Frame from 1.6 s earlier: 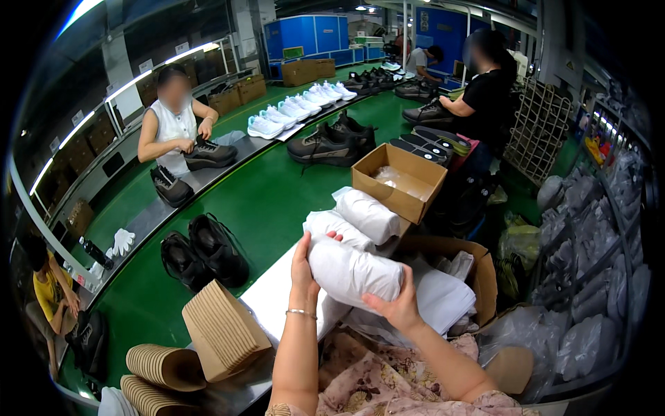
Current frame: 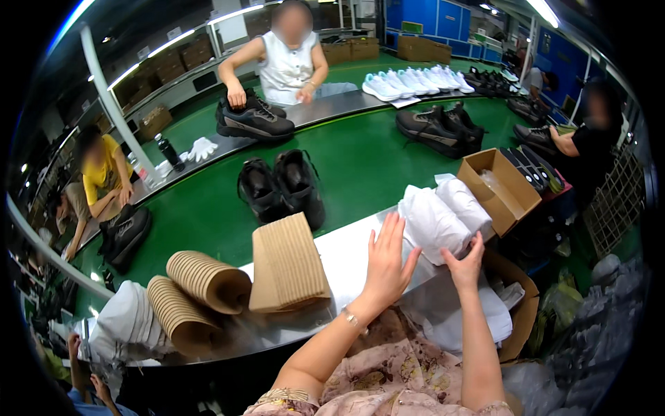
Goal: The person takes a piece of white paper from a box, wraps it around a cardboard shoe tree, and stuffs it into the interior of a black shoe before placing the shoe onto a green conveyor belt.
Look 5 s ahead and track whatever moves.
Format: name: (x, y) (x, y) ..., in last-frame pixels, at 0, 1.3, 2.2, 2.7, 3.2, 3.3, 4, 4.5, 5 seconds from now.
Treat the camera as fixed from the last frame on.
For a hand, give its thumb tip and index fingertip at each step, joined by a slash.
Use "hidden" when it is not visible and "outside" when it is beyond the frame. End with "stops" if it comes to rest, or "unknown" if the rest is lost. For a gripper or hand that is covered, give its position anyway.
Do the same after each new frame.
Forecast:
stack of cardboard shoe trees: (499, 415) (499, 415) (499, 415) (499, 415) (490, 415) (493, 415) (503, 397) (502, 392) (491, 395)
left hand: (416, 249)/(401, 220) (309, 272)/(305, 244) (414, 310)/(428, 290) (464, 348)/(483, 337) (455, 354)/(470, 342) (458, 357)/(474, 346) (491, 386)/(502, 381) (489, 385)/(497, 378) (496, 383)/(487, 386)
right hand: (444, 250)/(477, 233) (313, 239)/(309, 246) (487, 381)/(488, 380) outside outside outside (505, 413)/(510, 414) (496, 400)/(502, 399) (495, 390)/(499, 386)

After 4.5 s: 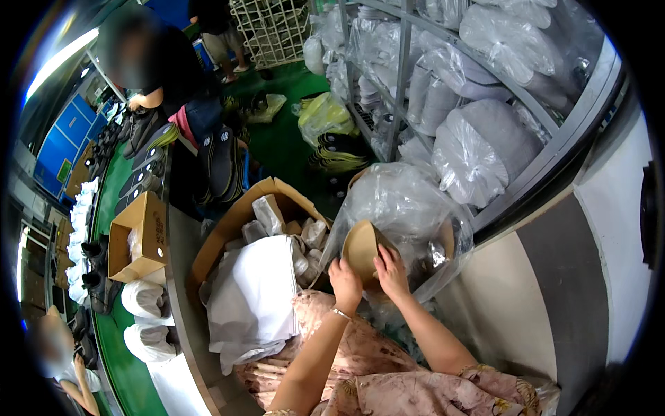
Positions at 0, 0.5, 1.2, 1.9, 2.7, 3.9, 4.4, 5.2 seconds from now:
stack of cardboard shoe trees: (367, 253) (372, 260) (378, 261) (366, 261) stops
single cardboard shoe tree: hidden hidden (339, 253) (253, 328) (250, 323) hidden (210, 348) (193, 350)
sheet of white paper: (253, 291) (253, 291) (253, 291) (253, 291) (261, 284) (210, 337) (225, 361) (230, 372)
left hand: (352, 270)/(345, 259) (358, 251)/(361, 259) (351, 266)/(352, 271) (242, 344)/(249, 333) (243, 333)/(253, 327) (229, 355)/(233, 343) (220, 363)/(221, 351) (210, 371)/(209, 356)
right hand: (376, 260)/(381, 246) (364, 258)/(363, 249) (368, 262)/(368, 252) (261, 327)/(268, 305) (272, 251)/(271, 250) (240, 361)/(224, 355) (212, 355)/(199, 335) (208, 369)/(183, 320)

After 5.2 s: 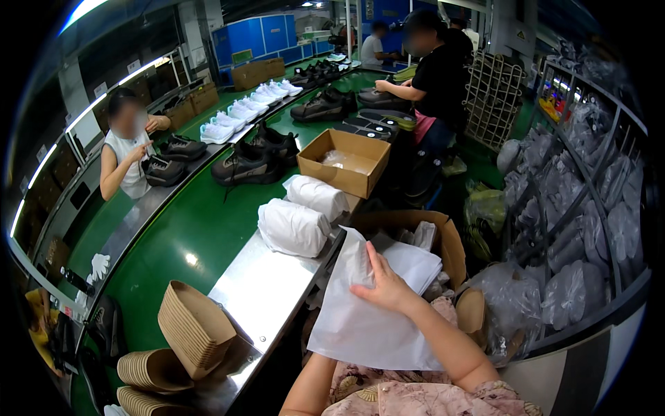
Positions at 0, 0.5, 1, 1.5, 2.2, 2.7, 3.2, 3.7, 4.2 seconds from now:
single cardboard shoe tree: (355, 267) (361, 265) (362, 249) (352, 267) (343, 275) (328, 280) (316, 273) (302, 279) (302, 284)
sheet of white paper: (366, 307) (367, 306) (380, 265) (364, 285) (352, 297) (346, 299) (323, 277) (306, 281) (303, 286)
left hand: (354, 293)/(363, 283) (361, 295)/(368, 285) (346, 291)/(345, 274) (354, 294)/(346, 276) (314, 307)/(348, 285) (336, 312)/(342, 284) (313, 284)/(329, 267) (278, 289)/(321, 255) (279, 306)/(329, 265)
right hand: (353, 290)/(371, 242) (358, 295)/(376, 237) (353, 277)/(375, 232) (382, 271)/(379, 259) (387, 280)/(374, 279) (365, 284)/(362, 266) (382, 306)/(389, 261) (369, 299)/(365, 290) (351, 307)/(348, 291)

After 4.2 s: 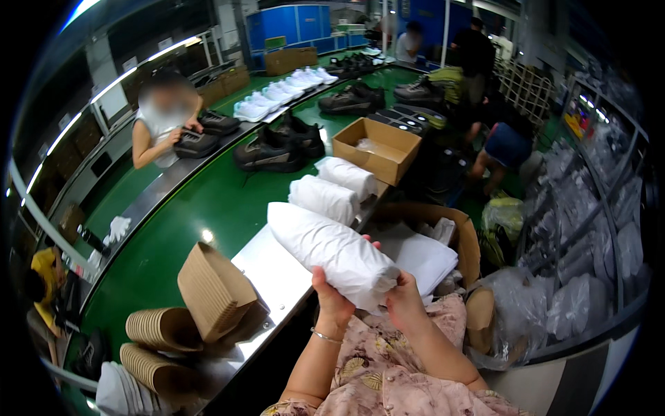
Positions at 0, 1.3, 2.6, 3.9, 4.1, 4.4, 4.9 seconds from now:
single cardboard shoe tree: (332, 253) (315, 262) (324, 122) (289, 154) (287, 153) hidden hidden
sheet of white paper: (332, 255) (311, 266) (320, 111) (286, 145) (284, 145) stops
black and gray shoe: (296, 135) (296, 135) (282, 148) (281, 162) (279, 162) (282, 166) (279, 159)
left hand: (311, 267)/(360, 238) (282, 281)/(341, 249) (295, 128)/(285, 140) (278, 145)/(279, 144) (276, 145)/(276, 145) (282, 148)/(280, 148) (280, 146)/(272, 146)
right hand: (375, 281)/(373, 266) (364, 304)/(355, 284) (335, 126)/(347, 116) (289, 162)/(296, 147) (289, 163)/(294, 149) (294, 164)/(294, 157) (296, 139)/(296, 131)

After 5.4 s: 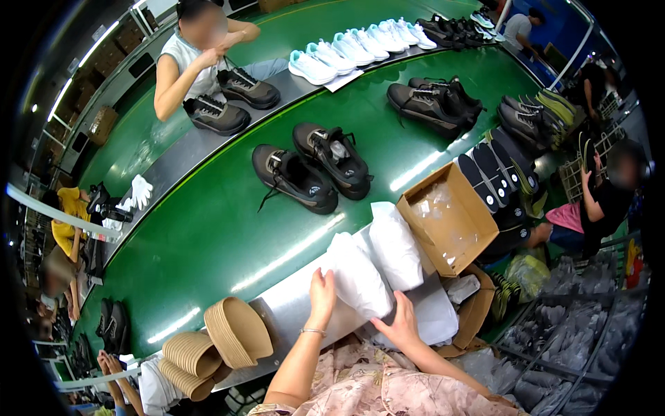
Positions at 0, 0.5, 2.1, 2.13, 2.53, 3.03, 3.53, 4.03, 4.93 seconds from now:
white paper-wrapped shoe tree: (357, 277) (372, 275) (339, 202) (339, 200) (338, 199) (285, 186) (276, 187) (274, 191) (263, 183)
black and gray shoe: (294, 177) (294, 177) (279, 182) (281, 181) (285, 183) (270, 177) (268, 177) (268, 180) (266, 183)
left hand: (329, 271)/(320, 269) (329, 276)/(325, 270) (305, 175)/(304, 177) (304, 171)/(302, 171) (273, 159)/(264, 163) (273, 188)/(271, 184) (272, 182)/(268, 182) (271, 184)/(267, 185) (306, 211)/(303, 203)
right hand: (376, 319)/(398, 293) (380, 309)/(405, 288) (351, 219)/(375, 194) (351, 220)/(376, 195) (350, 221)/(374, 195) (306, 205)/(309, 179) (290, 208)/(291, 183) (284, 205)/(288, 186) (422, 168)/(420, 161)

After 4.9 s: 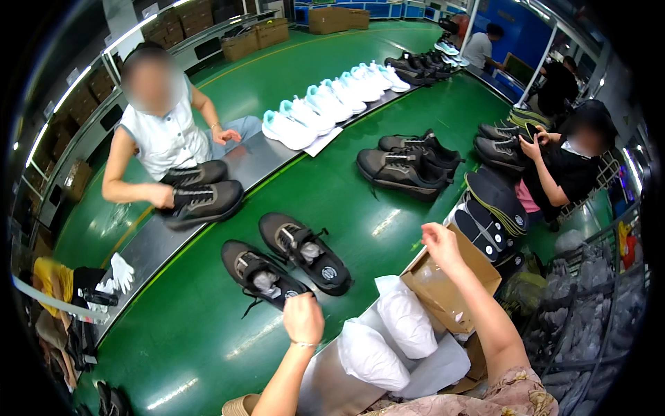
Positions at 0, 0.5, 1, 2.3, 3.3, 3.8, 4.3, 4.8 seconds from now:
white paper-wrapped shoe tree: (372, 355) (372, 355) (372, 355) (372, 355) (368, 353) (370, 358) (341, 339) (338, 290)
black and gray shoe: (261, 276) (260, 278) (258, 280) (208, 175) stops
black and gray shoe: (401, 173) (401, 173) (401, 173) (375, 190) (300, 248) (300, 248) (300, 248) (287, 242)
black and gray shoe: (420, 151) (420, 151) (420, 151) (410, 169) (337, 233) stops
left hand: (308, 300)/(305, 294) (279, 308)/(279, 307) (272, 302)/(272, 298) (358, 292)/(356, 274) (352, 352)/(334, 349) (351, 355)/(349, 345) (324, 321)/(336, 312) (301, 254)/(281, 239)
right hand: (422, 237)/(419, 230) (412, 263)/(409, 262) (423, 254)/(420, 251) (402, 191)/(401, 181) (386, 388)/(402, 363) (388, 393)/(407, 363) (359, 358)/(371, 331) (356, 300)/(370, 273)

